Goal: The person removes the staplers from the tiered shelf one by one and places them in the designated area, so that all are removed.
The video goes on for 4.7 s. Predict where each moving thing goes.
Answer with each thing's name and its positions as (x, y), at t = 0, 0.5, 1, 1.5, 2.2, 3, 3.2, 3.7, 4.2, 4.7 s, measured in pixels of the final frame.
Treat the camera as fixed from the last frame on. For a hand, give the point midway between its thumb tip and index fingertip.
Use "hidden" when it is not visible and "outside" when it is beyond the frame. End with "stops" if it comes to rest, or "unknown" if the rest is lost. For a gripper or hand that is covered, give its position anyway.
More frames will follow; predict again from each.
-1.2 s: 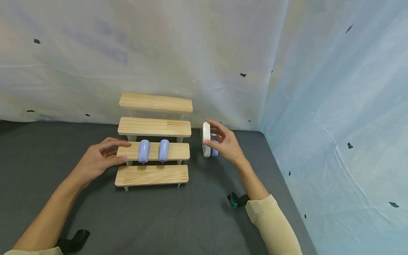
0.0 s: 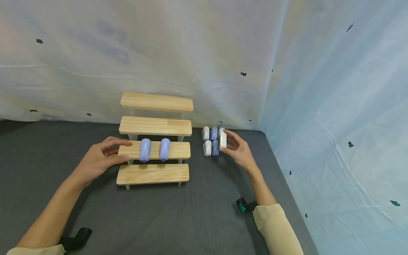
right hand: (220, 140) (224, 143) (224, 144) (221, 146) (221, 147) (227, 141) (227, 140) (222, 138) (213, 137) (201, 141)

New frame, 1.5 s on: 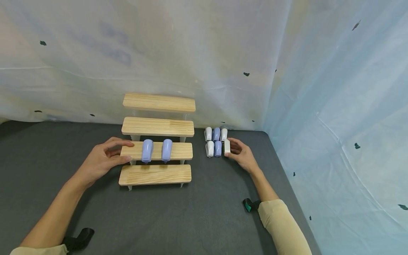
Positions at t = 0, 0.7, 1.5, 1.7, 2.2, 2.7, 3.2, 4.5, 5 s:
right hand: (224, 147) (223, 147) (230, 142) (230, 141) (224, 139) (216, 138) (203, 142) (172, 149) (165, 150)

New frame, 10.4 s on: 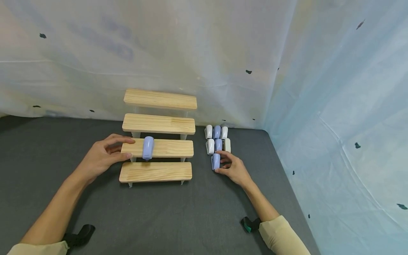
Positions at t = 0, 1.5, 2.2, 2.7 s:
right hand: (213, 162) (211, 153) (196, 149) (183, 149)

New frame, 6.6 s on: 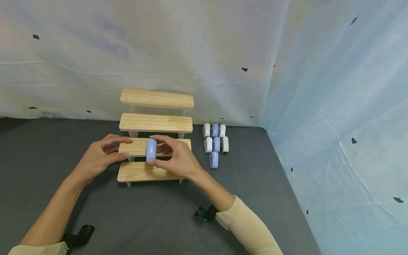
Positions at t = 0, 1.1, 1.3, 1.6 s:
lavender stapler: (151, 150) (173, 151) (178, 151) (184, 151)
right hand: (146, 150) (169, 152) (173, 152) (180, 151)

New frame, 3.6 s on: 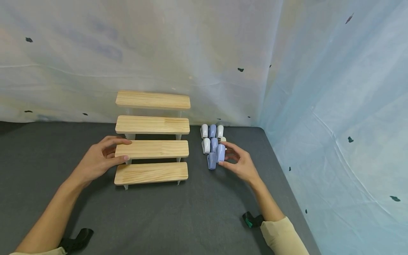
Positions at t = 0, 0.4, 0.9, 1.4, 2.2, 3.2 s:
lavender stapler: (221, 153) (223, 155) (222, 158) stops

